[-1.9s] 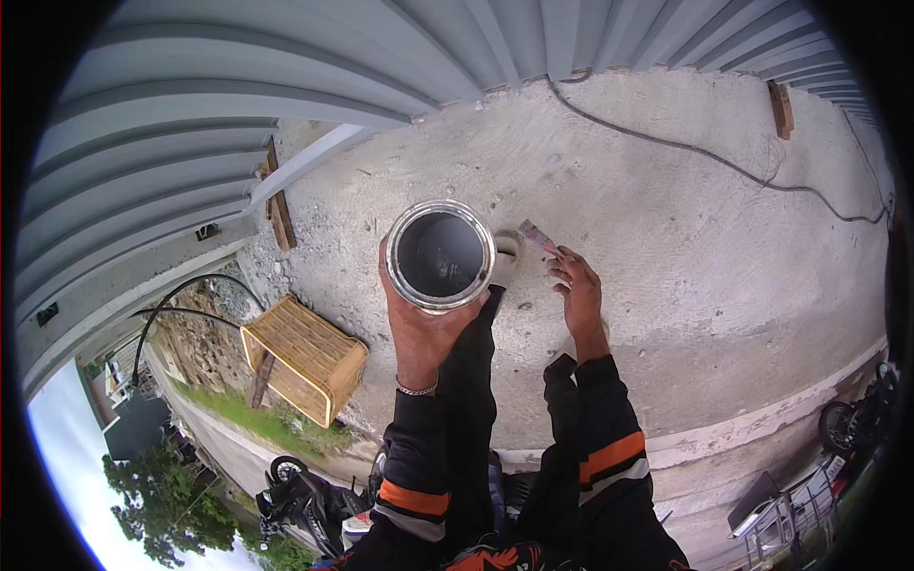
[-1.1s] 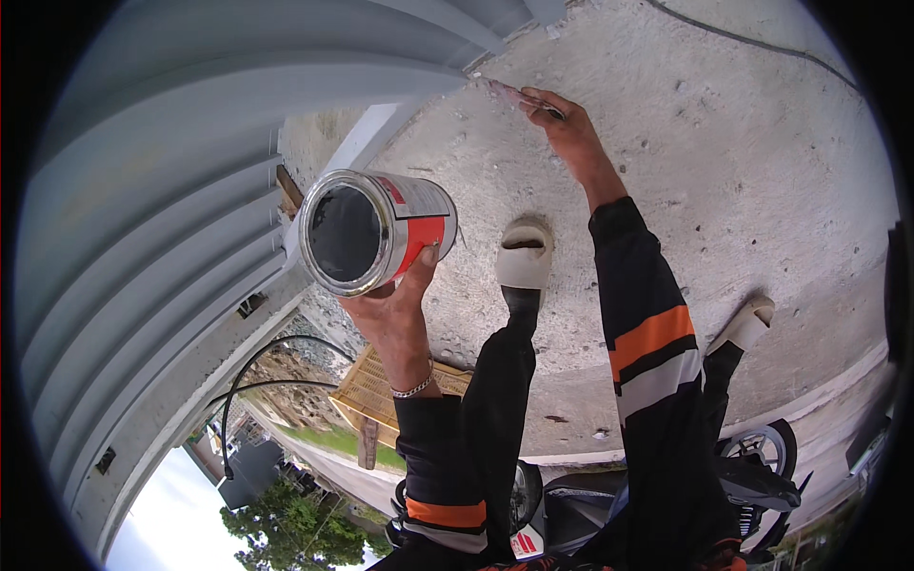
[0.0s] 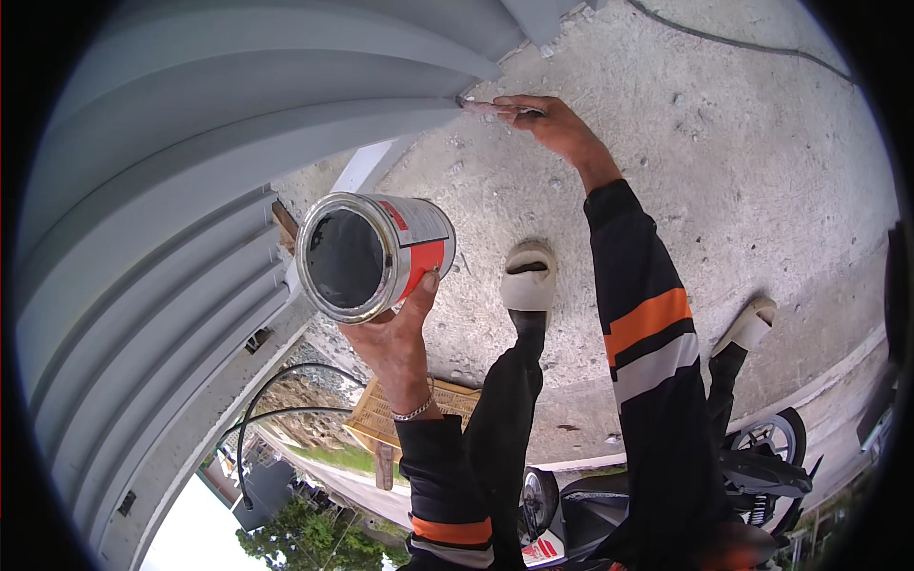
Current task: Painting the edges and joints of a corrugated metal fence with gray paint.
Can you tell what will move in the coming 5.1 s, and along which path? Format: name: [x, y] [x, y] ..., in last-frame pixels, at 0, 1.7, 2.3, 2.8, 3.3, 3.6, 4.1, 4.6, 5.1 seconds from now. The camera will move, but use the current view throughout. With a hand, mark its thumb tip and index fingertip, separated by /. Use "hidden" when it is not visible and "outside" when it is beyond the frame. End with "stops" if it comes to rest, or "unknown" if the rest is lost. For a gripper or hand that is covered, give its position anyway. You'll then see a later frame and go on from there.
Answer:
open can of gray paint: [371, 253] [364, 275] [407, 338] [506, 340] [617, 325] [603, 330] [605, 336] [587, 342] [538, 339]
small paintbrush: [493, 107] [520, 129] [513, 196] [545, 408] [649, 388] [625, 384] [641, 369] [625, 390] [589, 421]
left hand: [430, 276]/[353, 247] [426, 295]/[349, 271] [455, 357]/[357, 330] [561, 352]/[438, 333] [660, 338]/[550, 304] [656, 358]/[538, 304] [648, 346]/[536, 317] [616, 354]/[523, 335] [583, 358]/[471, 337]
right hand: [504, 124]/[491, 105] [515, 139]/[514, 121] [543, 205]/[536, 186] [584, 424]/[542, 411] [672, 421]/[653, 402] [641, 391]/[616, 373] [667, 383]/[638, 373] [653, 409]/[633, 386] [616, 443]/[592, 438]

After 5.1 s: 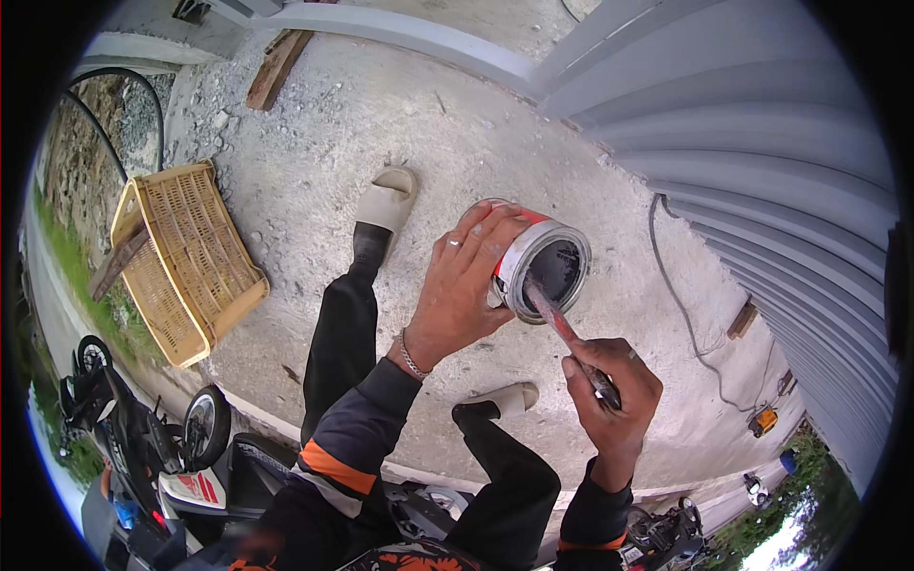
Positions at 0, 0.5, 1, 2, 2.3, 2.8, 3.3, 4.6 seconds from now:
open can of gray paint: [537, 264] [532, 259] [515, 232] [466, 199] [471, 196] [466, 185] [467, 182] [507, 226]
small paintbrush: [566, 333] [574, 321] [552, 309] [547, 144] [545, 137] [546, 134] [544, 141] [552, 146]
left hand: [517, 304]/[525, 220] [514, 297]/[526, 212] [517, 279]/[495, 183] [473, 251]/[416, 157] [482, 249]/[420, 152] [476, 236]/[416, 140] [476, 232]/[418, 135] [500, 269]/[477, 173]
right hand: [562, 362]/[571, 343] [566, 368]/[583, 351] [534, 372]/[546, 339] [531, 171]/[534, 152] [534, 159]/[536, 142] [531, 155]/[533, 140] [531, 165]/[533, 150] [539, 168]/[540, 155]

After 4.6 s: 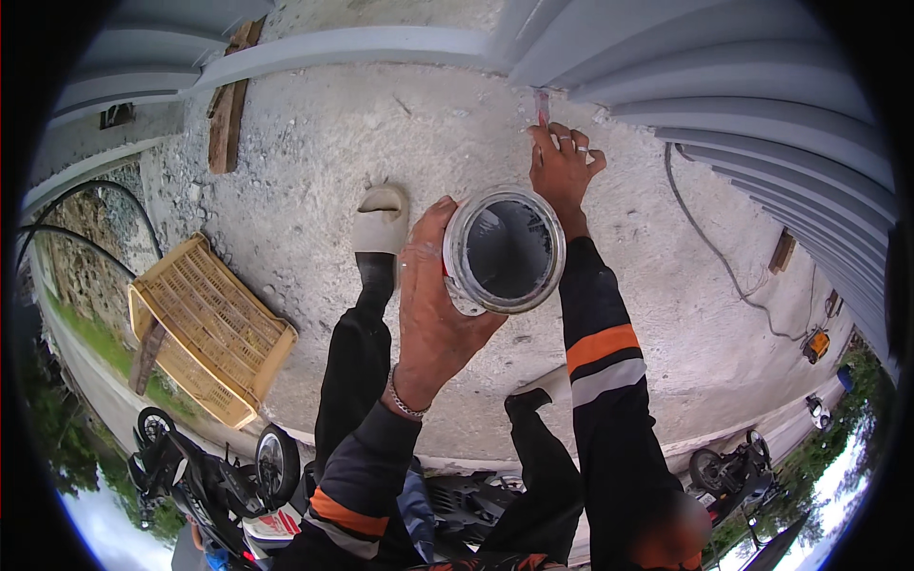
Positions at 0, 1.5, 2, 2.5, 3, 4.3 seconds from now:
open can of gray paint: [503, 251] [495, 264] [604, 474] [645, 541] [685, 529] [757, 467]
small paintbrush: [543, 117] [567, 293] [614, 445] [559, 493] [568, 498] [685, 480]
left hand: [508, 296]/[450, 203] [508, 302]/[478, 211] [583, 494]/[624, 449] [626, 556]/[665, 524] [664, 542]/[706, 513] [744, 483]/[770, 451]
right hand: [535, 145]/[532, 131] [544, 313]/[552, 302] [608, 451]/[608, 443] [556, 499]/[553, 493] [571, 501]/[565, 493] [682, 483]/[684, 479]

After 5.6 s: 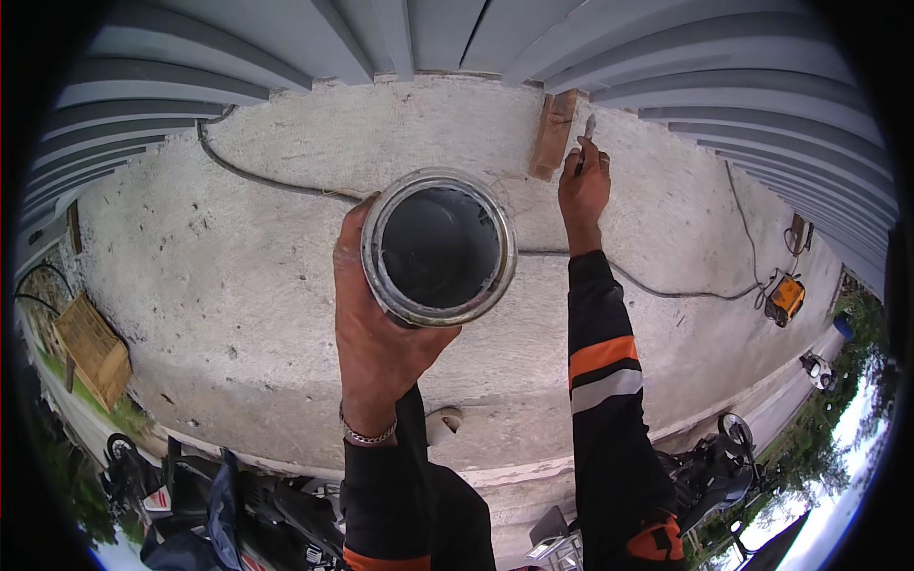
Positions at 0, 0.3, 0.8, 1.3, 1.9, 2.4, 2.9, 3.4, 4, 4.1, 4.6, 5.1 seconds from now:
open can of gray paint: [437, 248] [449, 236] [458, 225] [484, 238] [385, 267] [311, 243] [521, 298] [688, 258] [645, 213] [655, 214] [667, 224] [692, 220]
small paintbrush: [586, 143] [581, 111] [587, 104] [595, 124] [532, 312] [472, 264] [615, 390] [670, 303] [648, 137] [654, 130] [665, 133] [665, 156]
left hand: [470, 305]/[378, 201] [492, 305]/[397, 186] [501, 294]/[401, 174] [498, 295]/[415, 177] [413, 320]/[324, 226] [347, 284]/[253, 226] [546, 350]/[485, 246] [680, 309]/[677, 204] [641, 268]/[623, 156] [654, 268]/[631, 158] [662, 271]/[645, 170] [684, 266]/[678, 163]
right hand: [574, 151]/[580, 136] [568, 124]/[577, 110] [565, 115]/[586, 88] [572, 139]/[582, 120] [521, 290]/[523, 280] [458, 270]/[458, 251] [608, 396]/[612, 387] [659, 311]/[664, 301] [627, 141]/[638, 139] [632, 138]/[643, 136] [644, 140]/[650, 140] [647, 163]/[654, 157]

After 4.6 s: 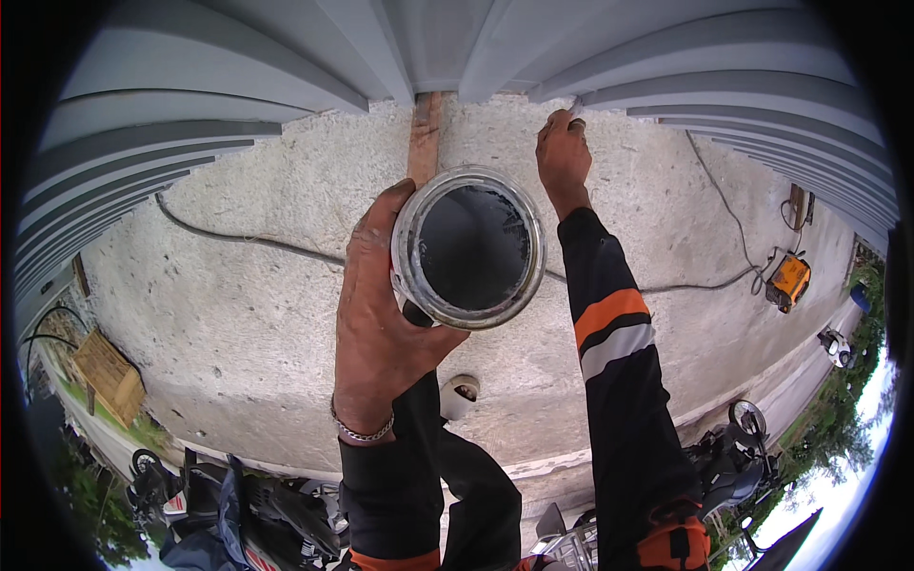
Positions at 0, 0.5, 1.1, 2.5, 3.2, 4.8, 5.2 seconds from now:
open can of gray paint: [467, 248] [514, 234] [575, 226] [607, 217] [653, 258] [736, 224] [742, 229]
small paintbrush: [573, 110] [573, 138] [605, 128] [634, 130] [599, 372] [694, 149] [699, 147]
left hand: [476, 305]/[411, 193] [517, 293]/[463, 168] [570, 281]/[549, 157] [599, 269]/[582, 146] [643, 319]/[654, 195] [729, 264]/[731, 171] [734, 268]/[738, 175]
right hand: [547, 124]/[555, 122] [550, 151]/[558, 142] [591, 138]/[596, 127] [621, 138]/[627, 128] [596, 379]/[601, 368] [686, 152]/[694, 143] [682, 150]/[693, 145]

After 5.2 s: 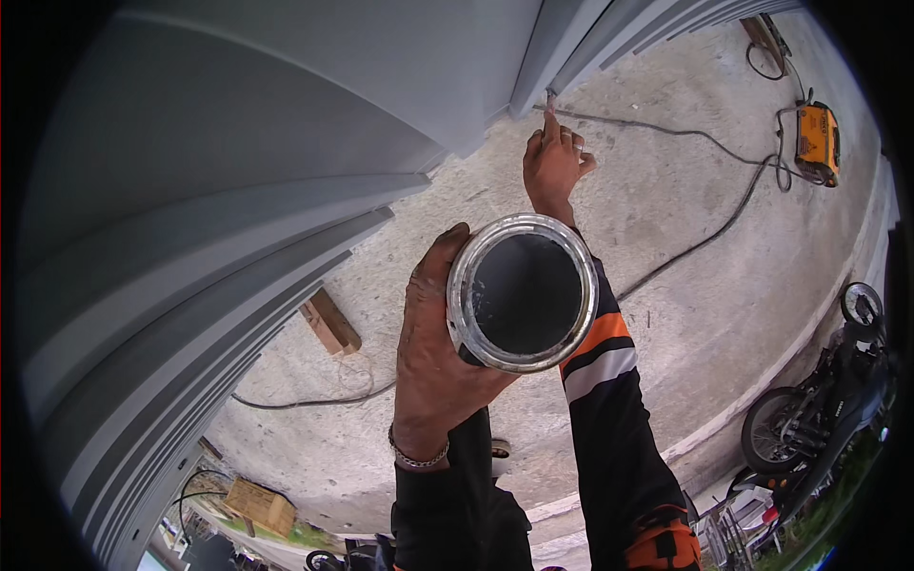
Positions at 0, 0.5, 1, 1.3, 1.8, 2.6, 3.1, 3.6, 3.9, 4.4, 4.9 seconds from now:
open can of gray paint: [521, 294] [531, 284] [567, 252] [585, 239] [591, 220] [604, 208] [600, 200] [600, 197] [596, 187] [707, 322] [864, 370]
small paintbrush: [550, 111] [536, 129] [588, 91] [586, 90] [611, 107] [623, 82] [620, 70] [618, 72] [654, 175] [762, 361] [873, 415]
left hand: [541, 350]/[455, 236] [557, 342]/[479, 223] [584, 313]/[520, 183] [600, 302]/[536, 170] [606, 285]/[547, 154] [624, 268]/[558, 145] [626, 267]/[555, 138] [608, 254]/[559, 131] [613, 247]/[565, 125] [696, 363]/[702, 259] [838, 396]/[888, 330]
right hand: [531, 137]/[542, 115] [528, 147]/[540, 122] [576, 106]/[589, 83] [574, 110]/[589, 88] [599, 114]/[610, 100] [609, 88]/[621, 75] [606, 81]/[620, 69] [607, 83]/[619, 72] [643, 187]/[657, 174] [769, 378]/[757, 365] unknown

